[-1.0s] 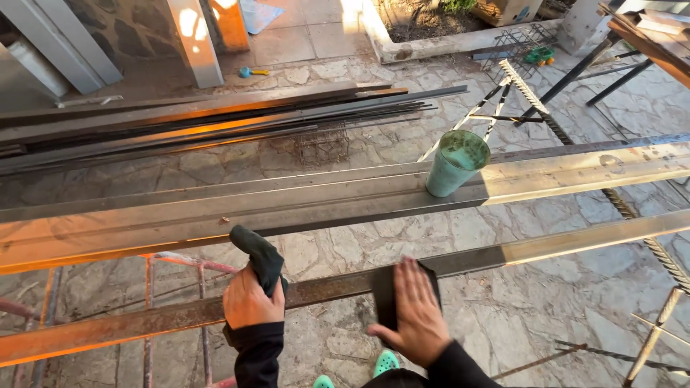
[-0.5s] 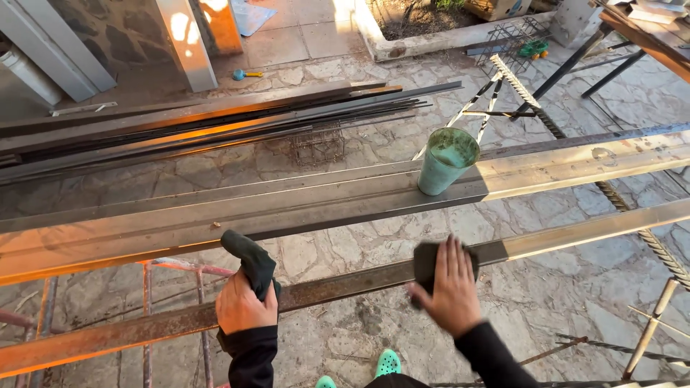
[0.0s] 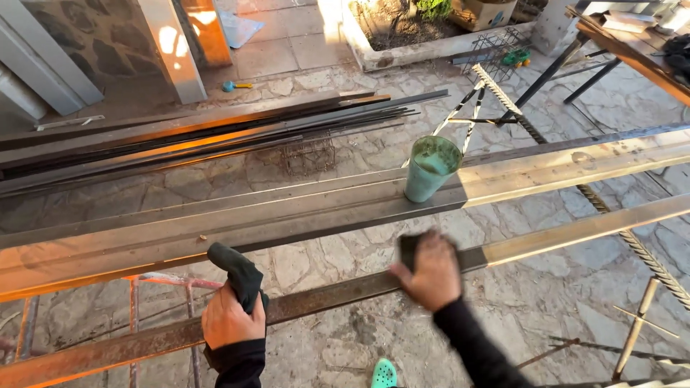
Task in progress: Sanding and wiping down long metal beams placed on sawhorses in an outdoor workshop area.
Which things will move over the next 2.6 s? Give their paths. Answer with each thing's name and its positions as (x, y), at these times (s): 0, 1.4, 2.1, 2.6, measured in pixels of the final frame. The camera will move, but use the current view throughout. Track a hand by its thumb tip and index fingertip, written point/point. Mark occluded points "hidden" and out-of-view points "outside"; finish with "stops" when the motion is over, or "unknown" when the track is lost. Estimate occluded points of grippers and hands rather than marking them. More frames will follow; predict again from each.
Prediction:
dark sandpaper sheet: (425, 257) (465, 253) (471, 267) (390, 271)
left hand: (254, 291)/(235, 287) (248, 289)/(232, 296) (247, 290)/(234, 292) (262, 302)/(241, 294)
right hand: (394, 269)/(429, 236) (422, 265)/(456, 231) (433, 290)/(459, 243) (355, 299)/(384, 251)

